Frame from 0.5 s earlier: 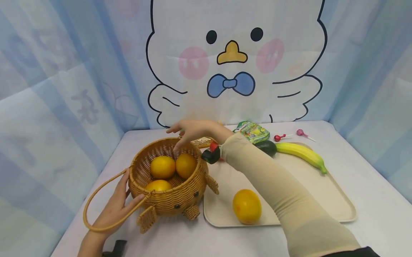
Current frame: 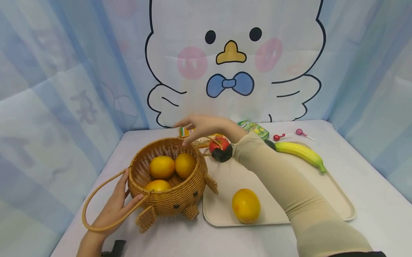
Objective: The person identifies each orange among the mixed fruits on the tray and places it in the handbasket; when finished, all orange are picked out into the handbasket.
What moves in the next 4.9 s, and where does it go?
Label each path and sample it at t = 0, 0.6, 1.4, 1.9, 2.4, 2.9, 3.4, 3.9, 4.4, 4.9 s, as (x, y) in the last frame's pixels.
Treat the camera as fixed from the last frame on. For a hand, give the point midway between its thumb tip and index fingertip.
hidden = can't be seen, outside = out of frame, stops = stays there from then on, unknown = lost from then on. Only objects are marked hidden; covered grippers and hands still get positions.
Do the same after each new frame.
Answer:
right hand: (179, 136) (188, 133) (222, 148) (240, 171) (246, 187) unknown

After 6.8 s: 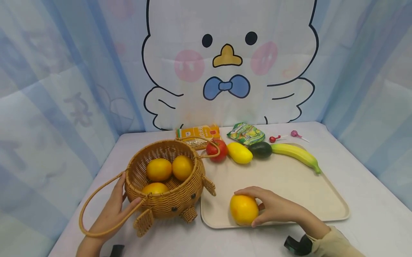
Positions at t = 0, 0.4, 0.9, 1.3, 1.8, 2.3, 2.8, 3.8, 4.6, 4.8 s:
orange: (244, 209) (245, 204) (251, 187) (252, 180) (249, 178) (244, 178) (237, 175) (225, 170) (214, 168) (211, 168)
right hand: (242, 206) (244, 202) (250, 185) (251, 180) (248, 178) (243, 177) (237, 175) (225, 169) (215, 167) (212, 167)

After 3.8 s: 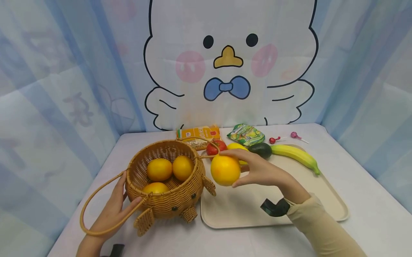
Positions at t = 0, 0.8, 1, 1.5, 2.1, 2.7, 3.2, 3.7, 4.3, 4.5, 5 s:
orange: (225, 170) (215, 168) (212, 168) (207, 167) (203, 166) (194, 161) (190, 159) (187, 157) (182, 155) (179, 155) (174, 160)
right hand: (226, 169) (216, 167) (213, 167) (208, 167) (204, 164) (195, 161) (190, 159) (188, 154) (184, 153) (180, 153) (175, 157)

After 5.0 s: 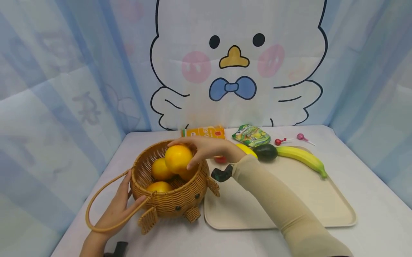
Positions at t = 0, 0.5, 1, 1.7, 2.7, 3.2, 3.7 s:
orange: (178, 159) (177, 168) (174, 174) (175, 162) (176, 172) (185, 183) (182, 184)
right hand: (179, 157) (177, 165) (174, 170) (174, 160) (175, 170) (178, 173) unknown

